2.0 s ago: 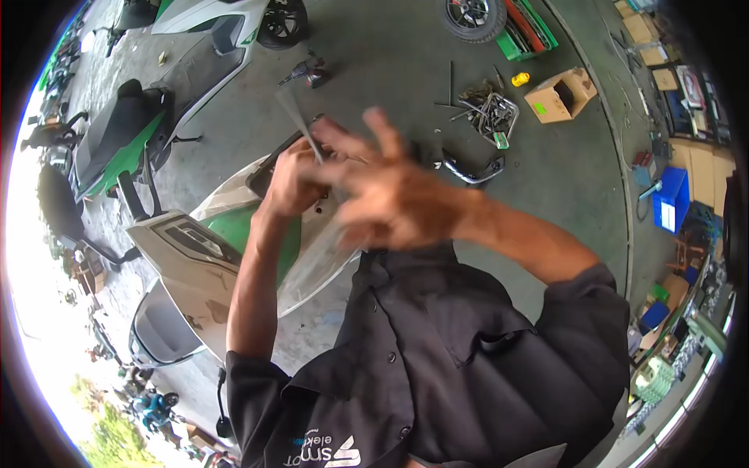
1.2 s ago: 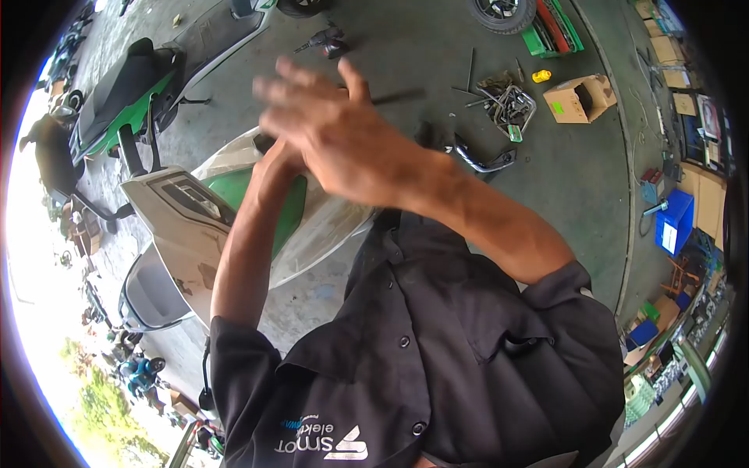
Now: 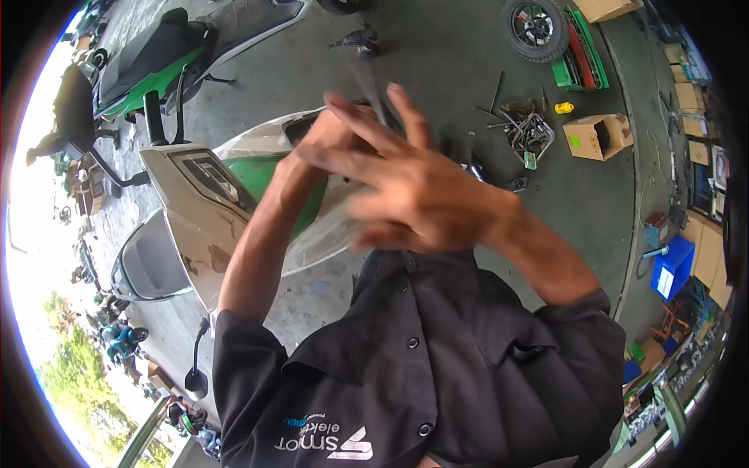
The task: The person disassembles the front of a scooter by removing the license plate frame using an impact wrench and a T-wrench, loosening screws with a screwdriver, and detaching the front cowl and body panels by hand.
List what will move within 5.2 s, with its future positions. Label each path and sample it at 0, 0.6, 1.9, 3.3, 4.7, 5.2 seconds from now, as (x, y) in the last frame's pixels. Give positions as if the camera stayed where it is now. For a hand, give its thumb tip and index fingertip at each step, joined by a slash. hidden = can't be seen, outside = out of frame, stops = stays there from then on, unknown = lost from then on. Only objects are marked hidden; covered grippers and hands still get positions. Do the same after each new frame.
T-handle socket wrench: (374, 103) hidden (393, 129) (470, 175) (524, 155) (520, 170)
black license plate frame: (301, 128) (301, 128) (337, 137) (362, 136) (483, 137) (477, 135)
left hand: (388, 134)/(393, 116) (389, 147)/(388, 134) (315, 144)/(284, 154) (328, 140)/(325, 152) (478, 143)/(475, 149) (428, 159)/(420, 159)
right hand: (366, 209)/(366, 181) (378, 154)/(377, 128) (380, 134)/(392, 139) (455, 160)/(445, 171) (522, 152)/(517, 153) (524, 170)/(520, 172)

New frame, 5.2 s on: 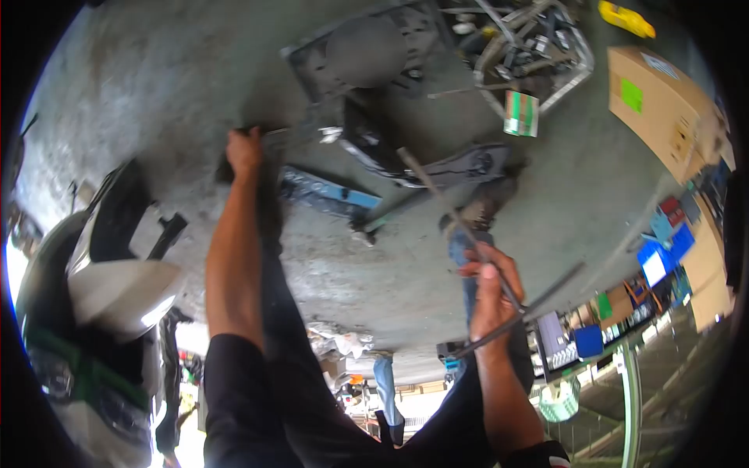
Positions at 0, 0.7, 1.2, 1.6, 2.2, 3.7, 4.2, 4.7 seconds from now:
T-handle socket wrench: (477, 248) (551, 274) (491, 121) hidden hidden hidden hidden hidden
white and green front cowl: hidden hidden hidden hidden hidden hidden outside (545, 335)
left hand: (252, 127)/(236, 131) (520, 192)/(491, 189) (263, 360)/(267, 340) outside/(154, 459) unknown
right hand: (492, 266)/(479, 245) (564, 264)/(549, 268) (495, 179)/(500, 169) (492, 184)/(516, 156) unknown

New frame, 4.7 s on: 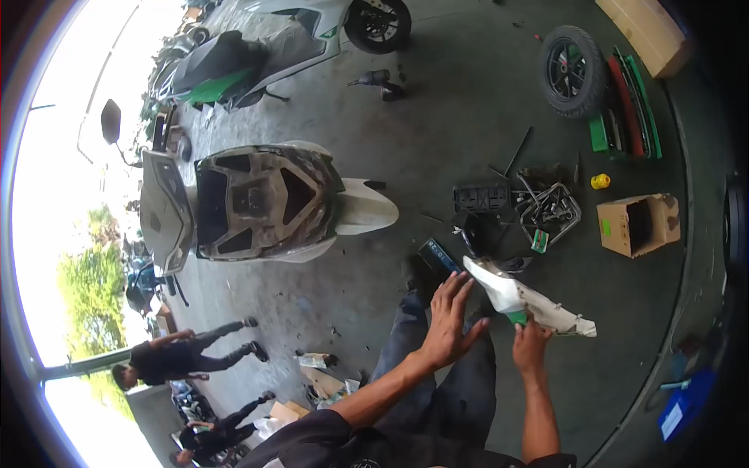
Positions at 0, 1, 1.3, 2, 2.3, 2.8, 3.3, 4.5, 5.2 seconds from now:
white and green front cowl: (527, 302) (567, 281) stops
cordless impact wrench: (379, 82) (379, 82) (379, 82) (379, 82) (379, 82) (379, 82) (379, 82) (389, 84) (432, 71)
dark screwdriver bit: (353, 82) (353, 82) (353, 82) (353, 82) (353, 82) (353, 82) hidden hidden (452, 116)
left hand: (484, 320)/(471, 279) (379, 349)/(376, 349) (383, 334)/(380, 335) (377, 192)/(384, 202) (352, 160)/(363, 168) (208, 208)/(194, 217) (195, 191)/(203, 197) (346, 89)/(355, 93) (428, 114)/(423, 103)
right hand: (519, 329)/(525, 314) (536, 293)/(540, 289) (538, 330)/(541, 329) (505, 134)/(508, 138) (434, 47)/(437, 50) (364, 50)/(368, 53) (370, 58)/(375, 60) (362, 72)/(351, 75) (418, 65)/(417, 82)

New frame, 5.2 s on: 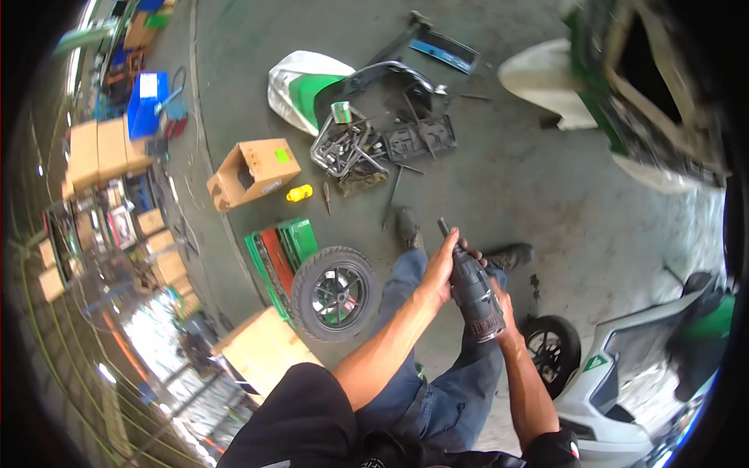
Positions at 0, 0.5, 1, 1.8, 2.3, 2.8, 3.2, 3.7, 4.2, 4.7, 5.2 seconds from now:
cordless impact wrench: (474, 292) (429, 267) (400, 160) (307, 219) (292, 222) (317, 262) (385, 262) (402, 288) (399, 253) (438, 209) (449, 191)
dark screwdriver bit: (445, 228) (345, 195) (335, 187) hidden hidden hidden hidden hidden hidden hidden hidden
chrome extension bar: hidden hidden hidden hidden (263, 250) (246, 238) (269, 239) (274, 241) (291, 203) (369, 176) (393, 141)
left hand: (454, 228)/(464, 246) (336, 191)/(340, 204) (314, 183)/(321, 191) (262, 250)/(269, 250) (268, 251)/(269, 250) (247, 243)/(244, 230) (252, 233)/(263, 228) (259, 230)/(274, 231) (281, 198)/(290, 185) (338, 153)/(335, 142) (360, 151)/(356, 146)
right hand: (470, 307)/(479, 280) (376, 269)/(383, 256) (333, 192)/(342, 199) (276, 245)/(284, 241) (250, 243)/(259, 235) (252, 256)/(263, 244) (303, 262)/(313, 253) (329, 274)/(335, 259) (323, 226)/(327, 234) (384, 183)/(370, 195) (402, 166)/(385, 172)

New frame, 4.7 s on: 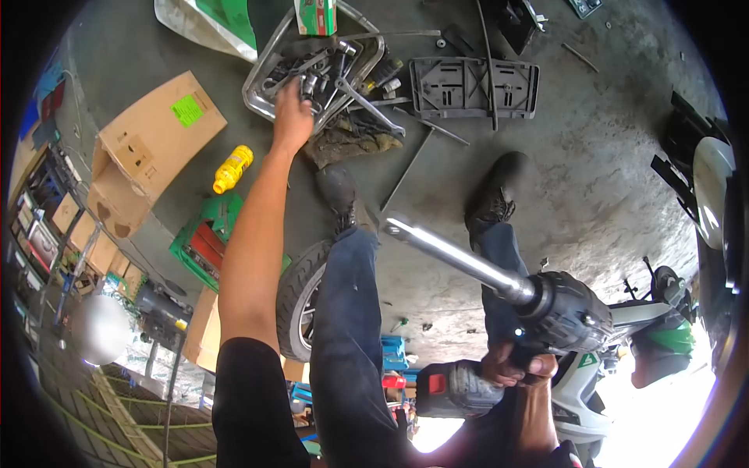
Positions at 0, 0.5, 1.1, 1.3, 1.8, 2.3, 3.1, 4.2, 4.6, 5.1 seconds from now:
cordless impact wrench: (556, 322) (583, 292) (587, 289) (573, 291) (493, 332) (532, 313) (494, 360) hidden hidden hidden
chrome extension bar: (456, 256) (535, 187) (516, 195) (493, 187) (397, 242) (414, 211) (377, 278) hidden hidden hidden
chrome socket: hidden hidden (338, 41) (424, 111) (346, 194) (342, 155) (319, 219) hidden hidden hidden
left hand: (307, 100)/(297, 77) (360, 102)/(349, 86) (354, 45)/(345, 51) (406, 99)/(432, 109) (306, 171)/(351, 173) (297, 86)/(287, 85) (307, 73)/(300, 65) unknown
right hand: (541, 366)/(492, 361) (578, 329)/(542, 329) (575, 335)/(538, 321) (554, 331)/(518, 314) (460, 344)/(462, 312) (494, 360)/(456, 335) (463, 398)/(453, 364) unknown

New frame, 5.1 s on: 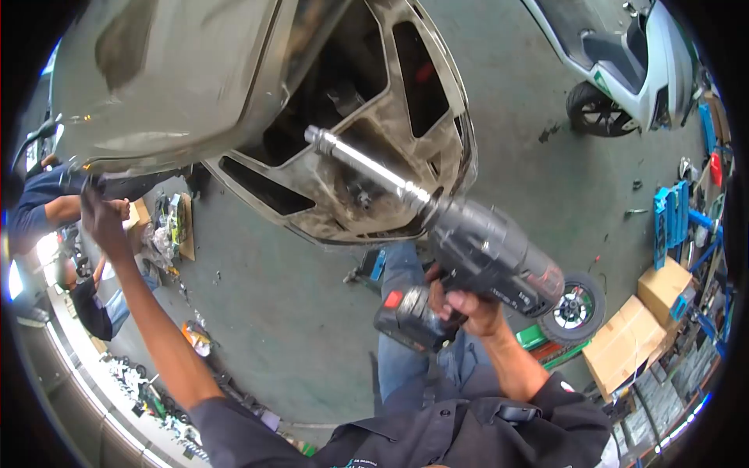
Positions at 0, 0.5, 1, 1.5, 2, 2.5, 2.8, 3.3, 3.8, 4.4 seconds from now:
cordless impact wrench: (491, 257) (487, 187) (423, 181) (456, 117) (478, 61) (483, 56) (478, 59) stops
chrome extension bar: (374, 170) (361, 113) (328, 91) (335, 63) (342, 36) stops
chrome socket: (320, 138) (318, 102) (291, 70) hidden hidden hidden hidden hidden hidden hidden
steel ring spanner: (89, 193) (131, 408) (122, 371) (114, 358) (227, 352) (291, 195) (232, 153) (248, 118) (237, 118) (230, 122)
left hand: (92, 190)/(97, 182) (147, 380)/(103, 336) (126, 345)/(110, 305) (113, 333)/(116, 306) (245, 352)/(228, 307) (271, 208)/(296, 201) (220, 151)/(235, 161) (248, 130)/(256, 124) (241, 125)/(247, 123) (231, 126)/(241, 121)
right hand: (449, 299)/(428, 273) (442, 236)/(417, 225) (374, 212)/(355, 201) (432, 156)/(403, 161) (456, 102)/(447, 118) (463, 97)/(451, 108) (460, 99)/(453, 112) stops

